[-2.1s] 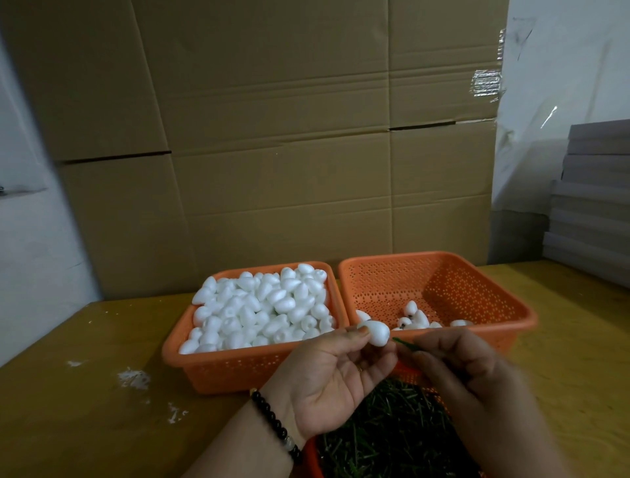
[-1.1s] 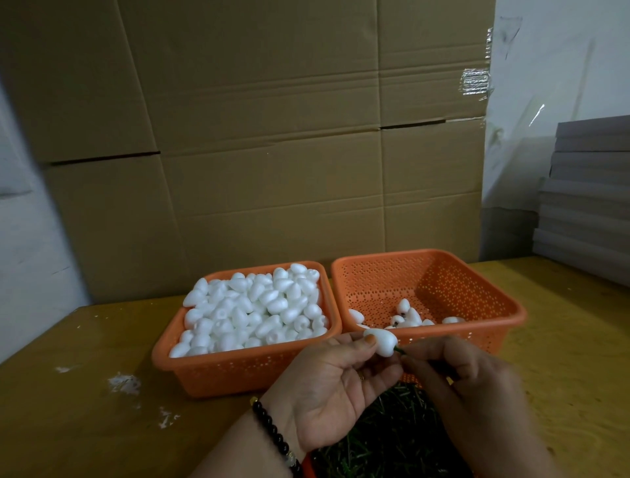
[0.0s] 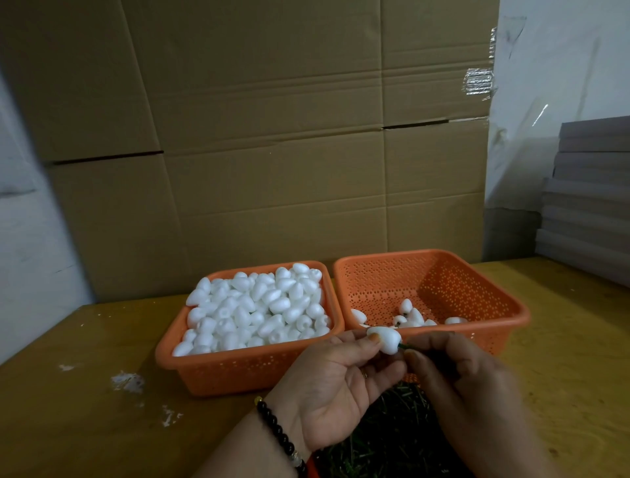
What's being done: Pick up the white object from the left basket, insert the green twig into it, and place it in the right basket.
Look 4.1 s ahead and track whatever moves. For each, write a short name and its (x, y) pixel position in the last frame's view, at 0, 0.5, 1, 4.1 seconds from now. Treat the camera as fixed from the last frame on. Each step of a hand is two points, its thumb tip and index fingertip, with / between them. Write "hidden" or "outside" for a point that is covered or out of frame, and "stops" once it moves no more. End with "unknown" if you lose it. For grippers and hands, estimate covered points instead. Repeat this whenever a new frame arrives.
white foam bud: (386, 339) (381, 334) (375, 293) hidden
green twig: (404, 346) (395, 332) (390, 285) hidden
left hand: (387, 344)/(398, 333) (380, 341)/(393, 322) (376, 299)/(366, 290) (364, 309)/(376, 299)
right hand: (399, 357)/(403, 346) (401, 365)/(416, 327) (398, 382)/(401, 345) (383, 435)/(375, 421)

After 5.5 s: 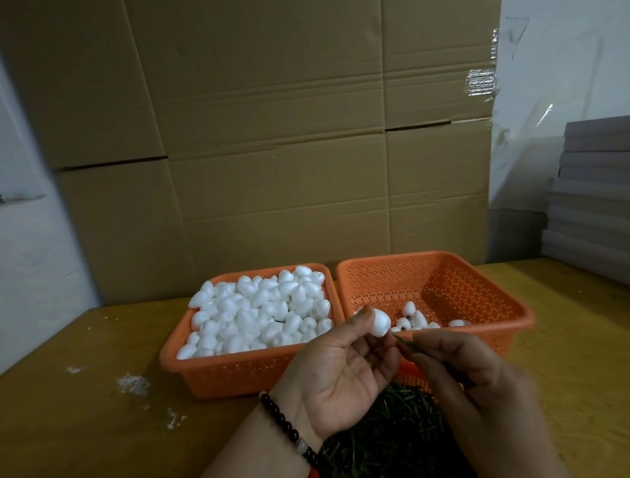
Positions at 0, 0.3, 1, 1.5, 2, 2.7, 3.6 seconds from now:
white foam bud: (378, 322) (385, 330) (395, 342) (396, 344) (397, 345) (400, 347) (387, 333)
green twig: (404, 341) (406, 341) (410, 353) (408, 354) (409, 355) (411, 354) (393, 335)
left hand: (380, 316)/(390, 318) (392, 323)/(400, 328) (405, 333)/(408, 336) (405, 334)/(410, 338) (410, 338)/(416, 342) (414, 344)/(418, 347) (392, 327)/(407, 325)
right hand: (411, 359)/(409, 337) (417, 365)/(412, 347) (409, 358)/(414, 355) (411, 372)/(411, 361) (412, 371)/(415, 362) (411, 371)/(412, 363) (410, 374)/(420, 345)

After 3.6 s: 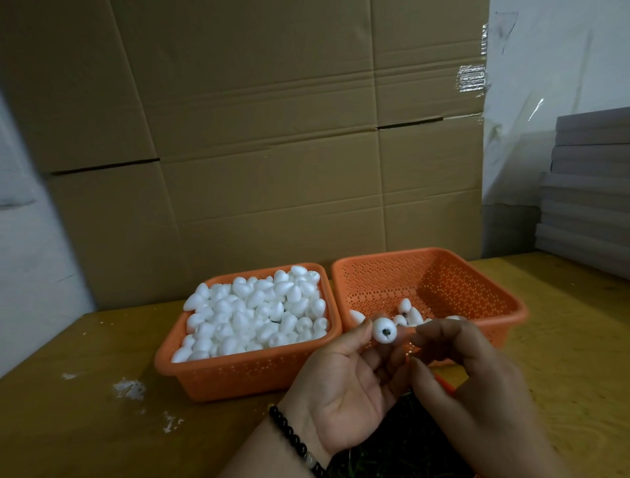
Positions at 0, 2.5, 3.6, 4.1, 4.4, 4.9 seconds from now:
white foam bud: (384, 330) (384, 312) stops

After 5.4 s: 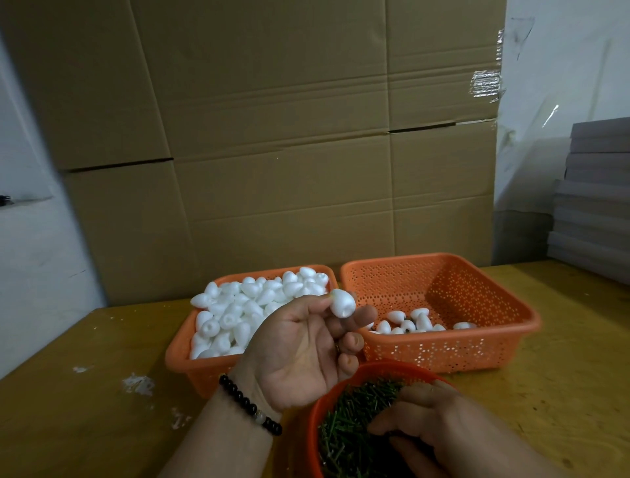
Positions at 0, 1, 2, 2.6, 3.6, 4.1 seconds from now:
white foam bud: (342, 303) (370, 325) (395, 344) (401, 344) stops
left hand: (343, 305)/(361, 304) (382, 332)/(384, 316) (407, 355)/(413, 344) (409, 351)/(414, 348) (409, 350)/(410, 345) (410, 351)/(409, 344)
right hand: (389, 472)/(366, 452) (427, 362)/(417, 348) (426, 363)/(416, 355) (420, 357)/(422, 355) (422, 362)/(417, 356) (420, 360)/(419, 360)

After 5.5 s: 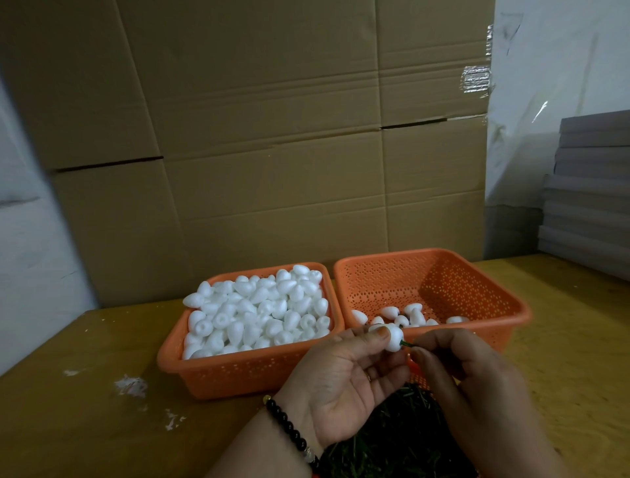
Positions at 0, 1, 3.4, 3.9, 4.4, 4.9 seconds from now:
white foam bud: (392, 337) (396, 339) (393, 308) stops
left hand: (398, 342)/(401, 333) (405, 349)/(403, 334) (248, 327)/(245, 305) (261, 322)/(268, 309) (271, 321)/(278, 312) (263, 320)/(273, 295)

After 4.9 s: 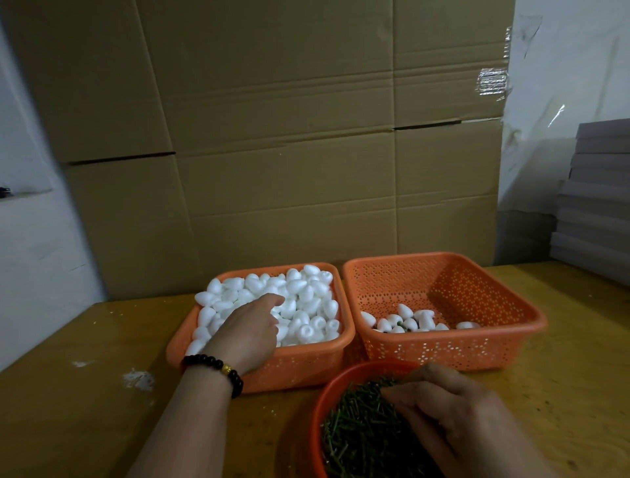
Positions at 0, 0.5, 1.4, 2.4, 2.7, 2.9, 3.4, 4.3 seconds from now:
white foam bud: hidden (296, 281) (367, 302) (381, 316) (387, 319) (392, 322) (401, 332) (411, 340)
green twig: hidden hidden hidden hidden hidden (429, 361) (423, 343) (425, 351)
left hand: (272, 319)/(283, 293) (293, 282)/(289, 262) (371, 310)/(384, 292) (387, 319)/(389, 309) (391, 318)/(402, 315) (394, 321)/(399, 311) (408, 341)/(410, 323) (423, 351)/(427, 334)
right hand: (394, 409)/(378, 398) (398, 414)/(377, 400) (402, 392)/(400, 385) (421, 389)/(436, 392) (416, 365)/(431, 372) (427, 377)/(425, 356) (424, 354)/(429, 340) (423, 360)/(430, 354)

